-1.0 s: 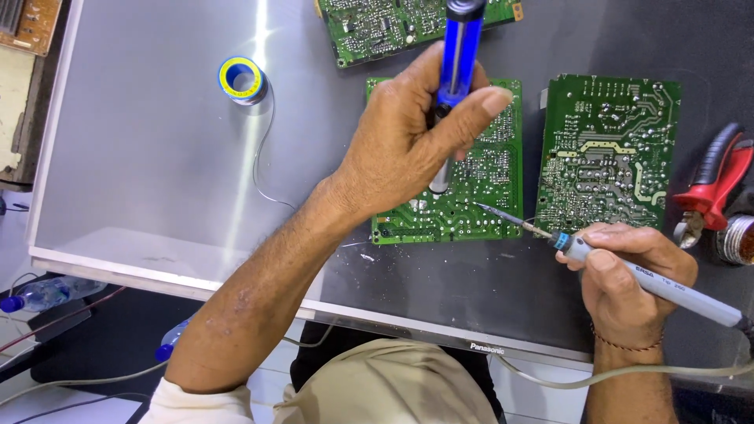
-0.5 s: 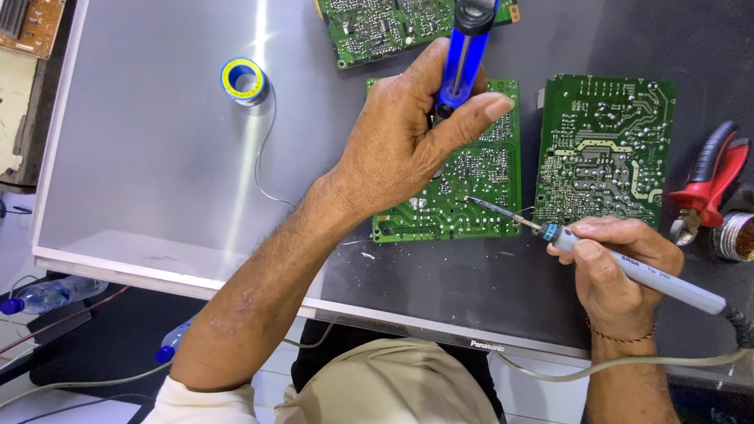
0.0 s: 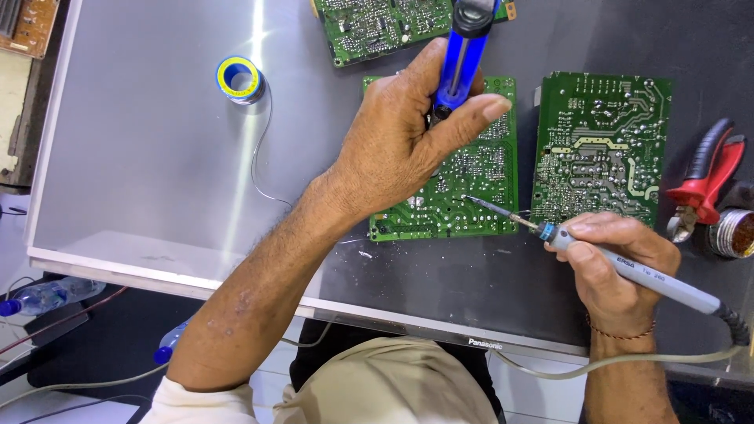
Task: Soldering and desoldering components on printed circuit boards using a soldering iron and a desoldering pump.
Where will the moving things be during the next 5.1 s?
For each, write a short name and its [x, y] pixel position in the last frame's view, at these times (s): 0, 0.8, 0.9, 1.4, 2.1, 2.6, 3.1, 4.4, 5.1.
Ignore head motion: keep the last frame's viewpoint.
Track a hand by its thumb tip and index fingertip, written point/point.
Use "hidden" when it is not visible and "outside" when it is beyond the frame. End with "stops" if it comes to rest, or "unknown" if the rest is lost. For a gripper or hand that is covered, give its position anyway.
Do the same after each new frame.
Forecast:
blue desoldering pump: [457, 71] [461, 77] [461, 78] [463, 85] [473, 93] stops
left hand: [498, 105]/[467, 100] [498, 109]/[472, 99] [498, 109]/[469, 98] [508, 123]/[483, 116] [512, 134]/[466, 130] stops

